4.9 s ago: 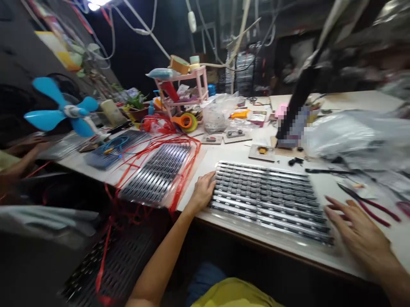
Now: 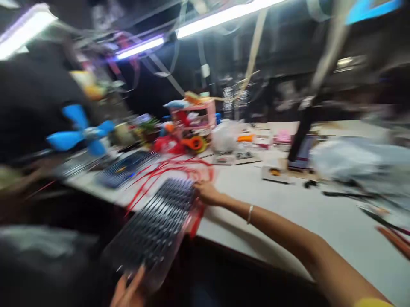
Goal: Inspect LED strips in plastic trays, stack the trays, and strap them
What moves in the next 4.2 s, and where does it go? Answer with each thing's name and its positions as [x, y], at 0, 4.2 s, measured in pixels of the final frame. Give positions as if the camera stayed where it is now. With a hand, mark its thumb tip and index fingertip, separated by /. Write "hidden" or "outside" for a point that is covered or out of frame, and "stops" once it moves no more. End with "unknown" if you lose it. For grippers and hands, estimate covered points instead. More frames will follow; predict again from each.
clear plastic tray of black LED strips: [156, 229] [313, 213]
right hand: [194, 196]/[195, 190] outside/[393, 236]

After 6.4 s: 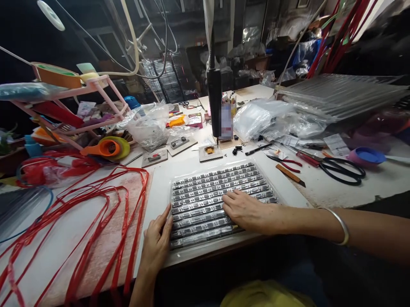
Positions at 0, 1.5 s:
right hand: [231, 210]/[232, 215] [258, 202]/[249, 185]

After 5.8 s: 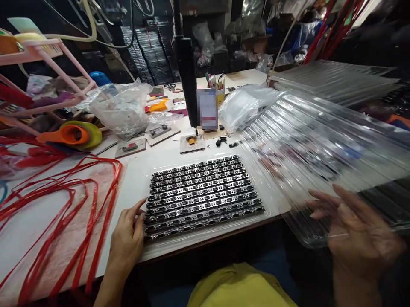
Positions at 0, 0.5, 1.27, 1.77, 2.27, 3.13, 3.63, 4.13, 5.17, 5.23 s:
clear plastic tray of black LED strips: [200, 195] [200, 195] [200, 195] [200, 195] [196, 194] [213, 219] [215, 232] [200, 194] [205, 204] [204, 206]
clear ribbed plastic tray cover: [327, 158] [333, 162] [251, 183] [216, 192] [198, 194] [213, 219] [215, 233] hidden hidden hidden
clear ribbed plastic tray cover: hidden hidden hidden hidden hidden hidden hidden [200, 194] [204, 203] [203, 205]
right hand: [340, 206]/[335, 187] [349, 208]/[344, 189] unknown

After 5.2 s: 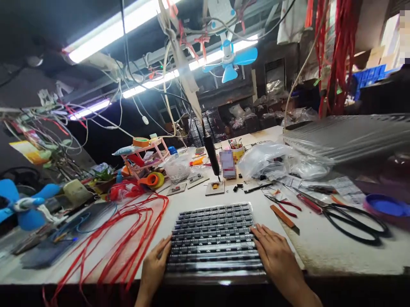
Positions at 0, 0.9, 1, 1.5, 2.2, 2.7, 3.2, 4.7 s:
clear plastic tray of black LED strips: [215, 240] [208, 243] [207, 244] [210, 242] [210, 235] [212, 234] [212, 234] [207, 230]
clear ribbed plastic tray cover: [215, 240] [199, 242] [198, 243] [203, 240] [208, 233] [201, 225] hidden [130, 229]
left hand: [172, 245]/[174, 236] [172, 254]/[175, 241] [170, 255]/[174, 241] [170, 258]/[174, 242] [173, 240]/[176, 229] [163, 236]/[166, 225] unknown
right hand: [258, 242]/[251, 228] [251, 237]/[249, 225] [251, 237]/[250, 226] [253, 234]/[253, 224] [246, 234]/[244, 221] [243, 231]/[242, 211] [254, 224]/[258, 216] [249, 208]/[231, 204]

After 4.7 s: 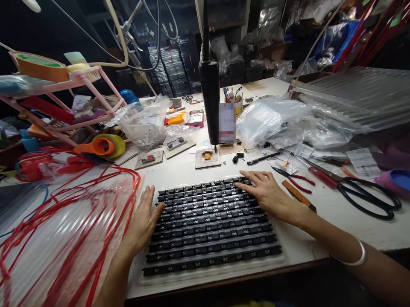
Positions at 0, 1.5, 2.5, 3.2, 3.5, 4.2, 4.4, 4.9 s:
orange utility knife: [299, 196] hidden [287, 196] [273, 201] [285, 201] [282, 202] [286, 203] [275, 202]
left hand: [161, 202]/[152, 187] [152, 223]/[146, 204] [167, 274]/[142, 238] [170, 269]/[141, 233] [171, 271]/[142, 234] [171, 265]/[152, 229] [170, 264]/[149, 230] [174, 256]/[153, 227]
right hand: [263, 189]/[236, 183] [270, 172]/[265, 169] [276, 197]/[287, 186] [264, 198]/[270, 186] [281, 196]/[289, 190] [281, 200]/[278, 193] [283, 198]/[281, 194] [270, 201]/[269, 195]

